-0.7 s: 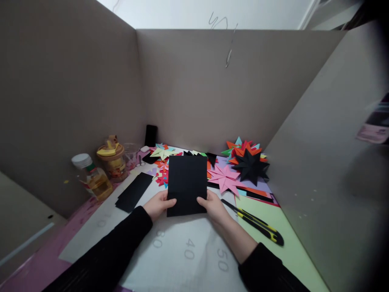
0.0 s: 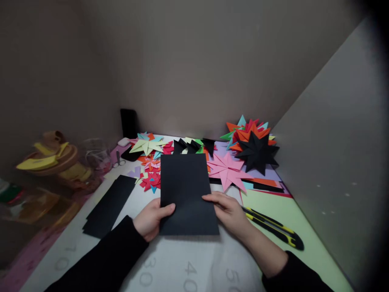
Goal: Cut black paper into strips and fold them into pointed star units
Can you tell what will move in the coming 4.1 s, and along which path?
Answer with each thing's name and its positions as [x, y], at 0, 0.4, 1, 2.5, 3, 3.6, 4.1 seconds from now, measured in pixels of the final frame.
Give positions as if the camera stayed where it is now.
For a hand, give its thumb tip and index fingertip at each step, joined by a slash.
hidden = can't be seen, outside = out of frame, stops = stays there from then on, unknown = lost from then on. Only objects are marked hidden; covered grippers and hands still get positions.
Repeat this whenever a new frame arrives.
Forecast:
black paper sheet: [187, 193] [191, 200] [193, 202] [185, 189] [188, 196] stops
left hand: [178, 206]/[184, 200] [177, 206]/[182, 196] [174, 214]/[181, 209] [179, 206]/[177, 201] [180, 210]/[175, 209] [181, 209]/[177, 204] [182, 208]/[182, 197]
right hand: [211, 204]/[201, 200] [206, 212]/[200, 204] [210, 216]/[205, 206] [204, 205]/[210, 210] [216, 198]/[215, 195] [241, 183]/[237, 188] [215, 195]/[213, 196]

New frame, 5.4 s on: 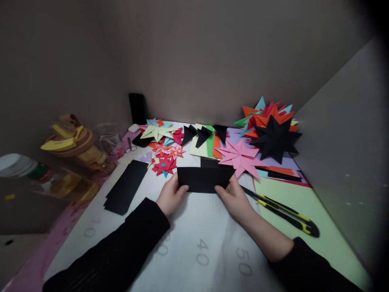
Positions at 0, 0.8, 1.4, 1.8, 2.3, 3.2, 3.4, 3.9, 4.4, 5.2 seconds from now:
black paper sheet: [204, 179] [198, 171] [197, 170] [198, 170] [200, 172] [201, 182] [200, 180] [198, 172] [202, 179] [189, 196]
left hand: [188, 186]/[189, 174] [191, 185]/[189, 174] [190, 184]/[188, 175] [191, 184]/[189, 176] [191, 188]/[190, 179] [188, 193]/[190, 181] [187, 192]/[188, 177] [184, 183]/[181, 167] [187, 187]/[184, 174] [210, 238]/[206, 216]
right hand: [216, 185]/[218, 171] [221, 181]/[221, 182] [222, 180]/[221, 186] [223, 179]/[221, 187] [222, 180]/[222, 187] [222, 185]/[234, 194] [221, 185]/[232, 194] [222, 187]/[230, 198] [223, 183]/[231, 190] [209, 198]/[212, 203]

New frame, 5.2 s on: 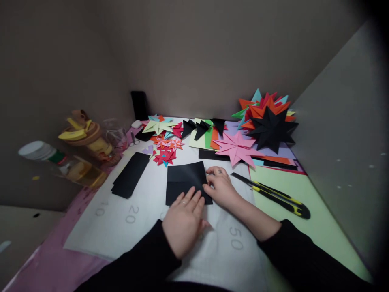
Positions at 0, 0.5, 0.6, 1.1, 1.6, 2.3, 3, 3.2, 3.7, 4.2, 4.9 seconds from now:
black paper sheet: [187, 182] [185, 184] [185, 184] [185, 183] [186, 185] [186, 180] [190, 186] [183, 183] [189, 192] [189, 189] [190, 201]
left hand: [204, 216]/[201, 199] [209, 229]/[202, 201] [202, 229]/[197, 203] [168, 225]/[172, 207] [170, 219]/[172, 207] [195, 207]/[192, 181] [186, 202]/[178, 184] [207, 194]/[206, 172] [182, 199]/[182, 179] [176, 206]/[179, 184] [170, 215]/[170, 196]
right hand: [206, 184]/[208, 189] [205, 189]/[194, 188] [203, 191]/[194, 190] [180, 211]/[171, 204] [220, 216]/[206, 205] [195, 206]/[192, 183] [205, 200]/[204, 179] [206, 200]/[204, 180] [206, 203]/[205, 180] [163, 198]/[165, 175] [196, 193]/[196, 175]

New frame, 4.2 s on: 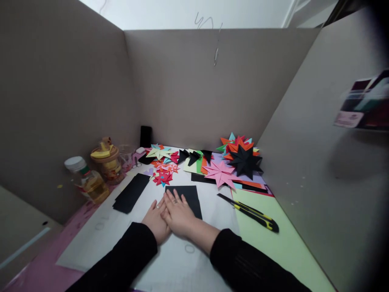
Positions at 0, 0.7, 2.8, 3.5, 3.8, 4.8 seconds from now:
black paper sheet: [185, 200] [186, 212] [182, 213] [182, 213] [182, 213] [188, 201]
black and yellow utility knife: [252, 213] [252, 213] hidden hidden [246, 210] [224, 207]
left hand: [172, 222]/[176, 202] [167, 229]/[168, 212] unknown
right hand: [163, 210]/[166, 191] [190, 210]/[190, 194] unknown

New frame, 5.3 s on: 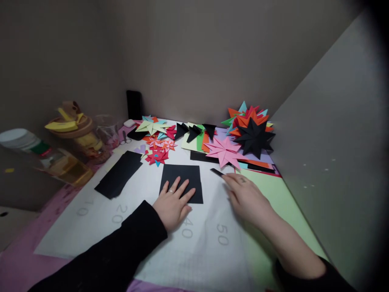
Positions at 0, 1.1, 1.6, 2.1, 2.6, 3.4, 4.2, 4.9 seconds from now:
black and yellow utility knife: [229, 181] [243, 189] [243, 189] [243, 189] [243, 189] [243, 189] [243, 189] [221, 183]
left hand: [188, 207]/[196, 190] [194, 214]/[189, 185] [194, 212]/[189, 186] [193, 213]/[189, 190] [193, 213]/[189, 190] [192, 221]/[186, 189] [170, 221]/[164, 190] [183, 208]/[186, 174]
right hand: [230, 190]/[221, 178] [196, 183]/[195, 183] [191, 182]/[189, 184] [191, 182]/[188, 182] [191, 182]/[188, 183] [195, 217]/[186, 203] [220, 205]/[209, 197] [233, 189]/[227, 181]

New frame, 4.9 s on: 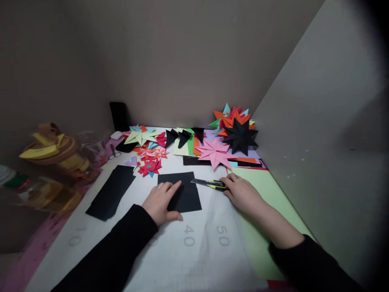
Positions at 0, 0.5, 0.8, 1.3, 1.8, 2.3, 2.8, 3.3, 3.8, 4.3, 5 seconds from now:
black and yellow utility knife: [216, 185] [219, 203] [219, 206] [219, 208] [220, 210] [220, 195] [221, 200] [209, 208] [227, 196] [230, 188] [244, 191]
black paper strip: hidden hidden hidden hidden hidden hidden hidden hidden hidden [186, 212] [110, 191]
left hand: [183, 217]/[181, 181] [178, 201]/[183, 185] unknown
right hand: [227, 190]/[221, 183] [232, 206]/[216, 197] [233, 207]/[216, 198] [237, 210]/[219, 200] [234, 213]/[218, 201] [232, 197]/[218, 189] [235, 201]/[219, 193] [223, 209]/[208, 200] [238, 205]/[224, 192] [231, 193]/[226, 179] [196, 188]/[195, 172]

